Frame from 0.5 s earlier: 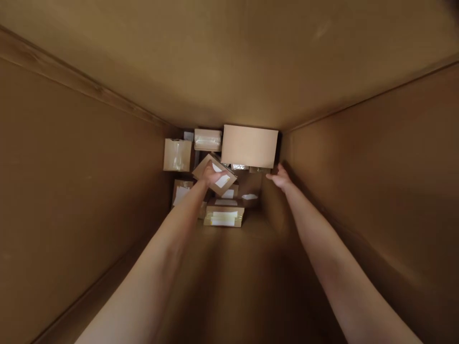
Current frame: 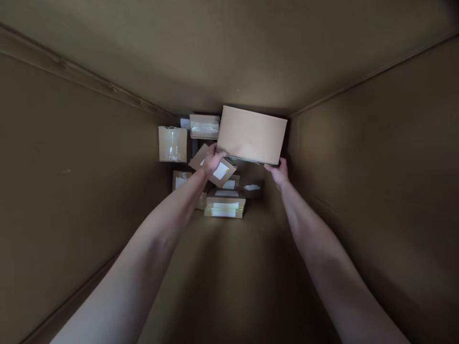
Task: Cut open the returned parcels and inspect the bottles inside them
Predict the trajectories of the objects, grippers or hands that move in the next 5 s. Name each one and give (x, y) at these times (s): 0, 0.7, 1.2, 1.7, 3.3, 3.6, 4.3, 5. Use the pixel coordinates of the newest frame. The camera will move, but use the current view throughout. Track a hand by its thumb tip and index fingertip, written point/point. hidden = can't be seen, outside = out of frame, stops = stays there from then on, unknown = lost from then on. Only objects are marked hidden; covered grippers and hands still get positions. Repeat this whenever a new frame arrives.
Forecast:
large cardboard parcel with handwriting and white labels: (252, 135) hidden hidden hidden hidden hidden outside outside
medium cardboard parcel with yellowish tape: (224, 207) hidden hidden hidden (225, 202) (216, 212) hidden hidden

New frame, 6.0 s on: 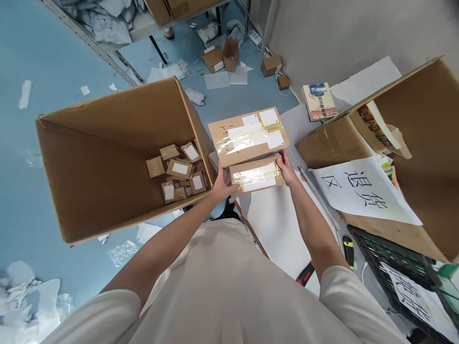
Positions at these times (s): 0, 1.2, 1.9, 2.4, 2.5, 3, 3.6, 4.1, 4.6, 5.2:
medium cardboard parcel with yellowish tape: (257, 175) hidden hidden hidden hidden (239, 159) stops
small flat cardboard parcel with white labels: (179, 169) (179, 169) (179, 169) (168, 167) (158, 163) (133, 167) (251, 223) (270, 211) stops
left hand: (240, 186)/(222, 160) (135, 185)/(136, 184) unknown
right hand: (277, 158)/(277, 150) (168, 178)/(172, 176) (180, 177)/(183, 173) (168, 168)/(175, 161) (157, 163)/(165, 156) (133, 167)/(147, 162) (265, 255)/(272, 244) (284, 237)/(288, 233) (276, 240)/(281, 231) (283, 237)/(282, 231)

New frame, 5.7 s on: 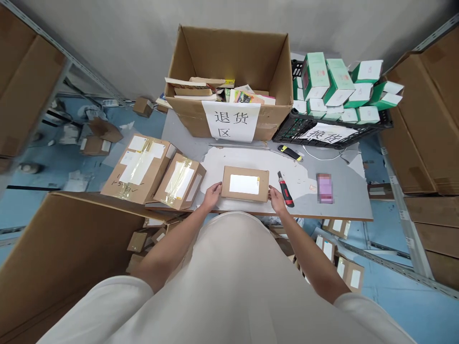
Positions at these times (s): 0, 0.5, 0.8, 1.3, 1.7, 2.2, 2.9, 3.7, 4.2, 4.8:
red and black utility knife: (285, 190) (285, 190) (285, 190) (285, 190) (285, 190) (285, 190) (285, 190) (285, 190) (284, 185) (244, 180)
left hand: (222, 187)/(223, 183) (227, 199)/(226, 187) (226, 190)/(225, 187) (226, 181)/(228, 181) (226, 193)/(227, 185) (225, 186)/(225, 193) (229, 201)/(226, 192) (225, 178)/(223, 187) (223, 182)/(222, 182) (238, 196)/(241, 190)
right hand: (270, 189)/(267, 186) (260, 202)/(263, 188) (268, 192)/(265, 192) (269, 184)/(265, 183) (266, 196)/(267, 184) (267, 186)/(266, 191) (262, 204)/(263, 190) (271, 181)/(268, 187) (285, 190)/(288, 181) (252, 184)/(238, 177)

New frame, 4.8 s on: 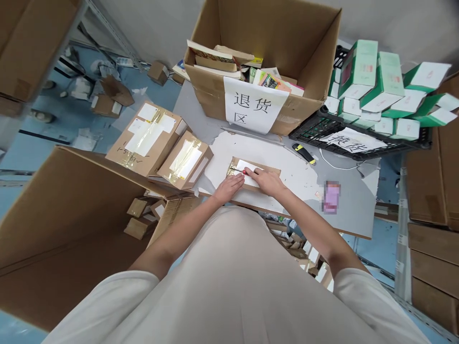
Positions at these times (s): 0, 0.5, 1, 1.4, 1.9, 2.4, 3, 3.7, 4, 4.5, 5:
red and black utility knife: (251, 173) (251, 176) (266, 180) (306, 193) (297, 202) (285, 200) (285, 201) (277, 208) (276, 215) (266, 190) (272, 188)
left hand: (241, 188)/(246, 183) (242, 186)/(246, 181) (242, 187)/(245, 181) (242, 187)/(245, 182) (246, 188)/(249, 172) (242, 191)/(246, 160) (243, 189)/(247, 160) (244, 190)/(246, 160) (242, 189)/(246, 160) (249, 188)/(237, 160) (235, 185)/(237, 177)
right hand: (259, 179)/(245, 169) (247, 179)/(241, 169) (263, 180)/(255, 174) (297, 193)/(284, 184) (293, 204)/(298, 189) (282, 203)/(289, 187) (282, 203)/(285, 186) (276, 215)/(280, 198) (275, 223)/(282, 207) (265, 188)/(267, 185) (270, 187)/(270, 184)

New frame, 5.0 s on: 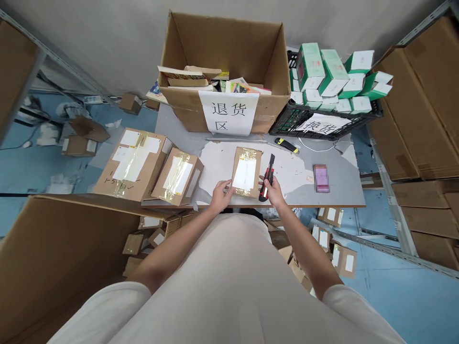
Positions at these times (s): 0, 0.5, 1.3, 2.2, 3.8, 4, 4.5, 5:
red and black utility knife: (267, 179) (263, 199) (282, 173) (281, 187) (280, 184) (272, 182) (273, 179) (272, 190)
left hand: (232, 187)/(232, 179) (237, 153)/(239, 148) (230, 183)/(225, 164) (245, 188)/(242, 161) (236, 190)/(220, 164) (227, 188)/(223, 179) (224, 177)/(226, 179) (226, 197)/(224, 185)
right hand: (265, 180)/(264, 177) (265, 194)/(262, 195) (277, 174)/(279, 168) (280, 189)/(279, 175) (279, 185)/(280, 179) (270, 182)/(269, 180) (270, 180)/(269, 177) (265, 196)/(268, 190)

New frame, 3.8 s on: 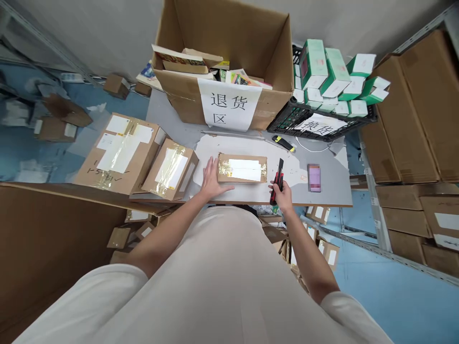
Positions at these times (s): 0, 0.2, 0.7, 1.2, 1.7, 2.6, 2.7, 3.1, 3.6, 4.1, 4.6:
red and black utility knife: (277, 183) (268, 181) (270, 178) (268, 189) (274, 175) (246, 166) (246, 166) (248, 166) (254, 167) (283, 173) (293, 183)
left hand: (232, 187)/(217, 159) (223, 185)/(219, 175) (221, 173)/(222, 175) (221, 194)/(219, 181) (223, 174)/(221, 179) (237, 181)/(241, 176) (237, 181)/(240, 176) (238, 181)/(240, 176) (238, 181)/(239, 177) (239, 181)/(241, 176) (242, 183)/(242, 175)
right hand: (276, 184)/(277, 178) (266, 180)/(266, 178) (267, 178)/(266, 175) (261, 194)/(264, 188) (267, 178)/(270, 176) (254, 170)/(236, 165) (253, 170)/(236, 164) (252, 170)/(236, 164) (256, 170)/(241, 165) (291, 176)/(271, 170) (292, 188)/(292, 173)

